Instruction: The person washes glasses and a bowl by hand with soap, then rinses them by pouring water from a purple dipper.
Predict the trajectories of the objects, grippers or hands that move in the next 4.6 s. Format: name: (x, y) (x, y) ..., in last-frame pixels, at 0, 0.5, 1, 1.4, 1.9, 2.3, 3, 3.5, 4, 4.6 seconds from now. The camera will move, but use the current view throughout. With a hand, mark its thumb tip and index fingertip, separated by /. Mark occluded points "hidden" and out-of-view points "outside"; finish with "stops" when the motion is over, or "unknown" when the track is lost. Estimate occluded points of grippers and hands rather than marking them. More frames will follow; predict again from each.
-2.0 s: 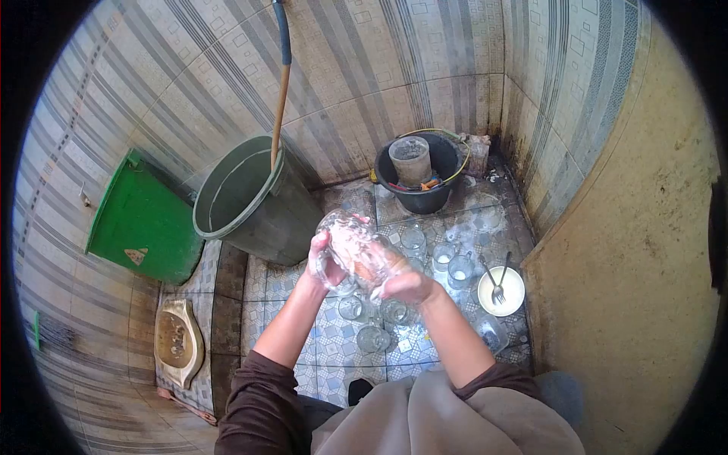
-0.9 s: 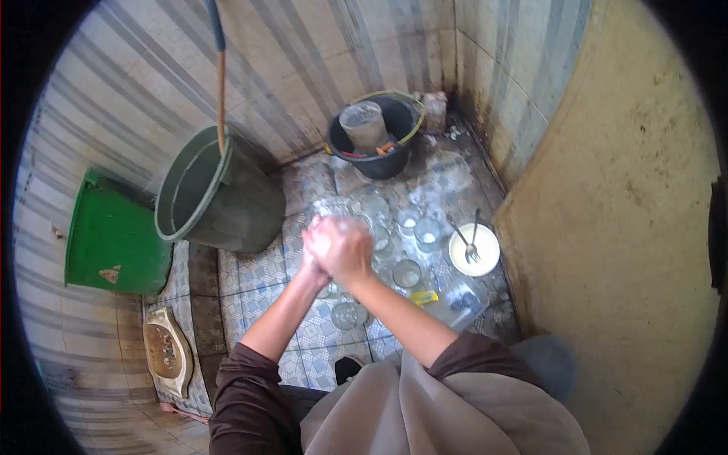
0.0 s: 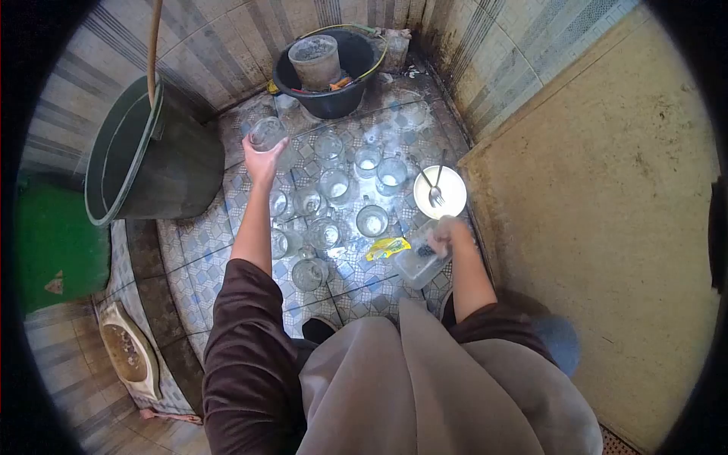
clear glass mug: (268, 139) (285, 154) (287, 161) stops
soapy orange sponge: (436, 241) (413, 274) (416, 265) (443, 247) (447, 217) (447, 168) (369, 146) (380, 155) (393, 158) (367, 176)
metal spoon: (430, 185) (430, 185) (430, 185) (430, 185) (410, 177) (425, 159) (347, 172) (361, 169) (370, 174) (374, 154)
metal fork: (438, 181) (438, 181) (438, 181) (438, 181) (415, 180) (422, 160) (335, 174) (336, 176) (346, 172) (344, 196)
left hand: (288, 139)/(255, 133) (297, 161)/(268, 148) (297, 168)/(271, 155) (437, 180)/(441, 176) (426, 188)/(422, 185) (415, 163)/(411, 162) (351, 180)/(349, 176) (352, 179)/(357, 177) (360, 186)/(365, 189) (358, 188)/(360, 197)
right hand: (432, 241)/(438, 243) (414, 262)/(419, 251) (415, 263)/(423, 254) (437, 249)/(444, 249) (446, 222)/(450, 220) (441, 173)/(441, 165) (350, 142)/(369, 133) (382, 131)/(379, 133) (387, 131)/(382, 139) (365, 134)/(369, 147)

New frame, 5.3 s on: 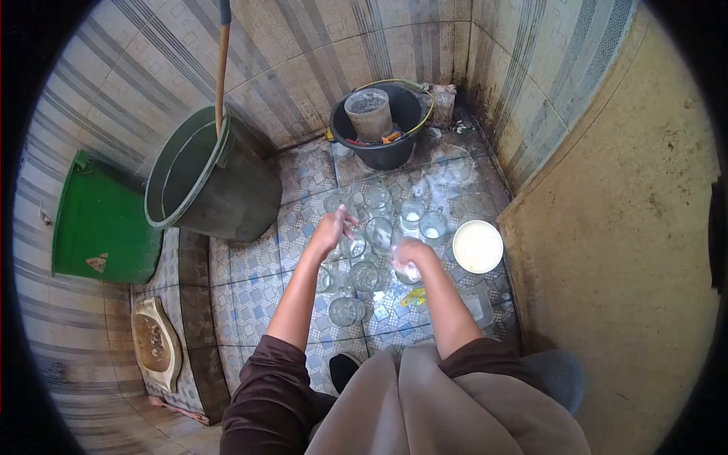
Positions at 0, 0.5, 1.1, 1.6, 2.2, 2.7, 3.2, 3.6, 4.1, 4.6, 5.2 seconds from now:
soapy orange sponge: (407, 270) (405, 278) (405, 221) (417, 228) (399, 262) (457, 266) (460, 308) (465, 306) (471, 304) stops
metal spoon: (397, 250) (405, 254) (400, 275) (396, 292) stops
metal fork: (345, 222) (361, 208) (395, 240) (403, 223) (381, 240) (381, 268) (379, 284) hidden hidden hidden hidden
yellow dish soap pouch: (414, 297) (414, 297) (414, 297) (414, 297) (414, 297) (414, 297) (414, 297) (419, 293) (432, 265) (457, 273) (463, 276)
left hand: (345, 207)/(352, 224) (362, 220)/(369, 226) (393, 243)/(392, 244) (398, 231)/(403, 245) (379, 219)/(387, 236) (388, 260)/(386, 260) (379, 272)/(373, 251) (381, 269)/(376, 249) (431, 270)/(436, 247) (460, 274)/(456, 269) (466, 268)/(460, 270)
right hand: (396, 261)/(397, 255) (401, 278)/(400, 275) (405, 200)/(416, 203) (417, 198)/(413, 207) (384, 232)/(385, 235) (441, 259)/(453, 257) (458, 307)/(463, 306) (428, 298)/(434, 289) (447, 252)/(440, 252) (476, 259)/(482, 248) (473, 267)/(476, 259)

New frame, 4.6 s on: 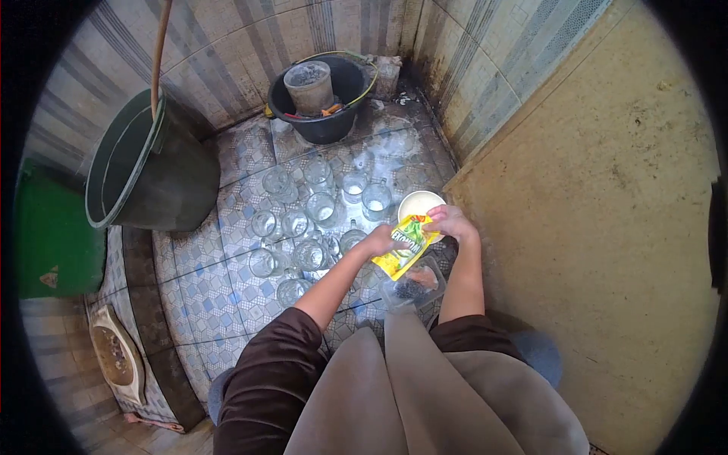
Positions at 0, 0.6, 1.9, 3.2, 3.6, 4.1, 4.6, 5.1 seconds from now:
soapy orange sponge: (423, 276) (423, 276) (423, 276) (423, 276) (414, 274) (416, 290) (336, 153) (290, 179)
cream bowl: (421, 210) (421, 210) (421, 210) (396, 174) (355, 185) (340, 181) (352, 166) (304, 189)
yellow dish soap pouch: (406, 246) (416, 246) (415, 246) (385, 246) stops
left hand: (409, 247)/(404, 241) (414, 239)/(408, 242) (412, 233)/(403, 239) (381, 186)/(378, 172) (334, 195)/(340, 190) (315, 193)/(320, 181) (310, 156)/(319, 157) (282, 220)/(274, 183)
right hand: (424, 230)/(430, 219) (422, 239)/(423, 230) (424, 216)/(423, 216) (422, 201)/(430, 185) (409, 271)/(419, 266) (412, 270)/(417, 277) (334, 157)/(351, 146) (295, 200)/(279, 179)

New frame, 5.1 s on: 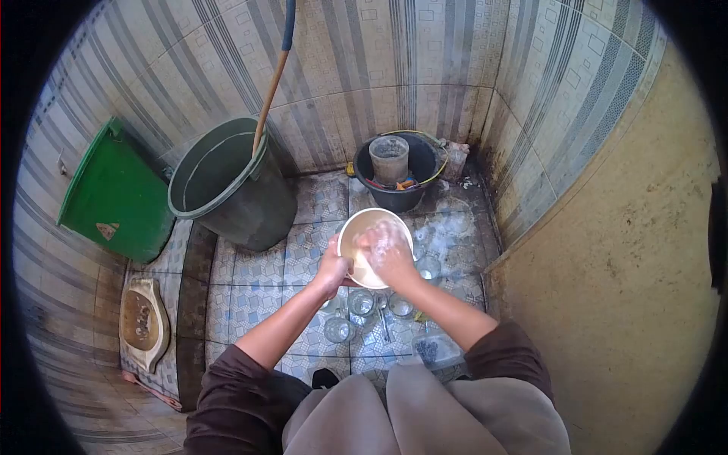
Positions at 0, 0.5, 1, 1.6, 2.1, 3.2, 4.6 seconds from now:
soapy orange sponge: (370, 239) (379, 244) (362, 262) (363, 271) (361, 258) (381, 250) (446, 273)
cream bowl: (375, 248) (380, 262) (384, 259) (377, 263) (372, 249) (380, 264) (441, 228)
left hand: (355, 267)/(353, 237) (362, 282)/(363, 257) (362, 279)/(356, 242) (354, 281)/(350, 254) (355, 270)/(347, 245) (358, 275)/(355, 250) (419, 244)/(410, 214)
right hand: (367, 255)/(359, 236) (379, 253)/(369, 239) (354, 271)/(354, 268) (367, 275)/(359, 268) (356, 271)/(358, 260) (376, 259)/(378, 252) (438, 258)/(441, 267)

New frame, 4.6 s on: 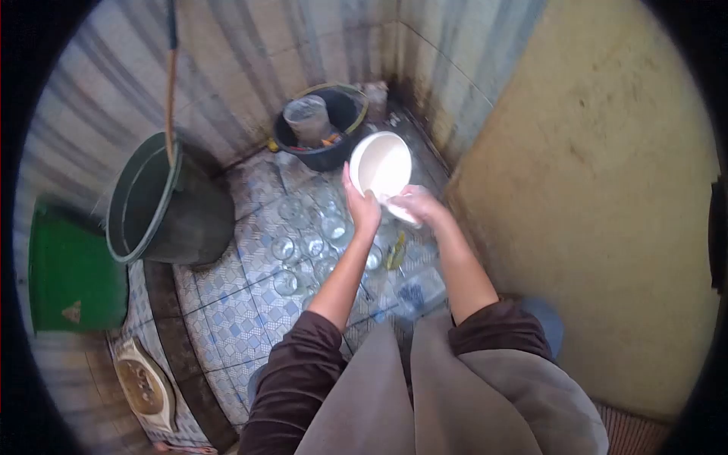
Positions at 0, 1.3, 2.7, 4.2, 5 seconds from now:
soapy orange sponge: (402, 210) (373, 173) (357, 207) (366, 184) (352, 155)
cream bowl: (381, 167) (377, 181) (364, 187) (371, 194) (328, 189)
left hand: (363, 190)/(344, 163) (367, 201)/(344, 172) (331, 186)/(331, 181) (342, 188)/(339, 190) (285, 190)/(312, 175)
right hand: (388, 199)/(395, 207) (381, 174)/(387, 161) (363, 211)/(359, 205) (368, 196)/(371, 184) (342, 163)/(349, 158)

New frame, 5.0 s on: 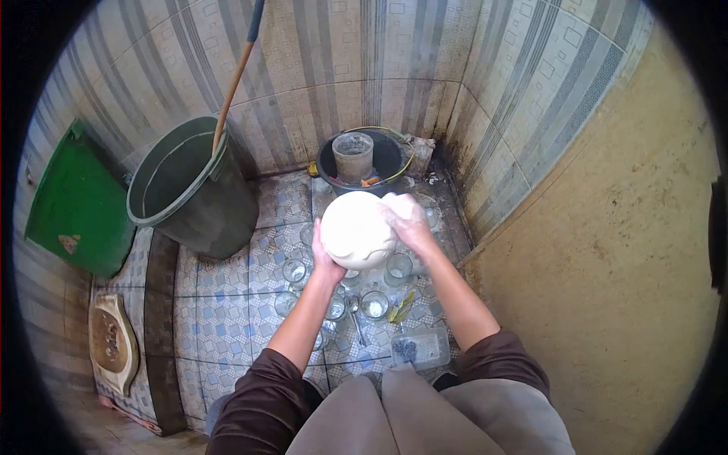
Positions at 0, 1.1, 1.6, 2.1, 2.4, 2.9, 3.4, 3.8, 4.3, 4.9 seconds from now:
soapy orange sponge: (397, 206) (408, 218) (400, 236) (434, 334) (420, 326) (419, 342) stops
cream bowl: (358, 230) (364, 230) (374, 233) (408, 241) (409, 245) (415, 246) (415, 250) (415, 248) (438, 249) (399, 264)
left hand: (318, 218)/(346, 211) (317, 218)/(341, 216) (381, 242)/(364, 256) (405, 270)/(407, 263) (393, 275)/(400, 273) (396, 280)/(399, 276) (392, 281)/(402, 276) (393, 277)/(402, 275) (342, 254)/(354, 238) (147, 176)/(145, 168)
right hand: (380, 209)/(387, 206) (409, 207)/(406, 207) (397, 222)/(395, 222) (427, 335)/(431, 336) (418, 319)/(422, 313) (404, 334)/(406, 337) (441, 247)/(433, 263) (430, 264)/(425, 264) (437, 267)/(431, 265) (385, 198)/(391, 196)

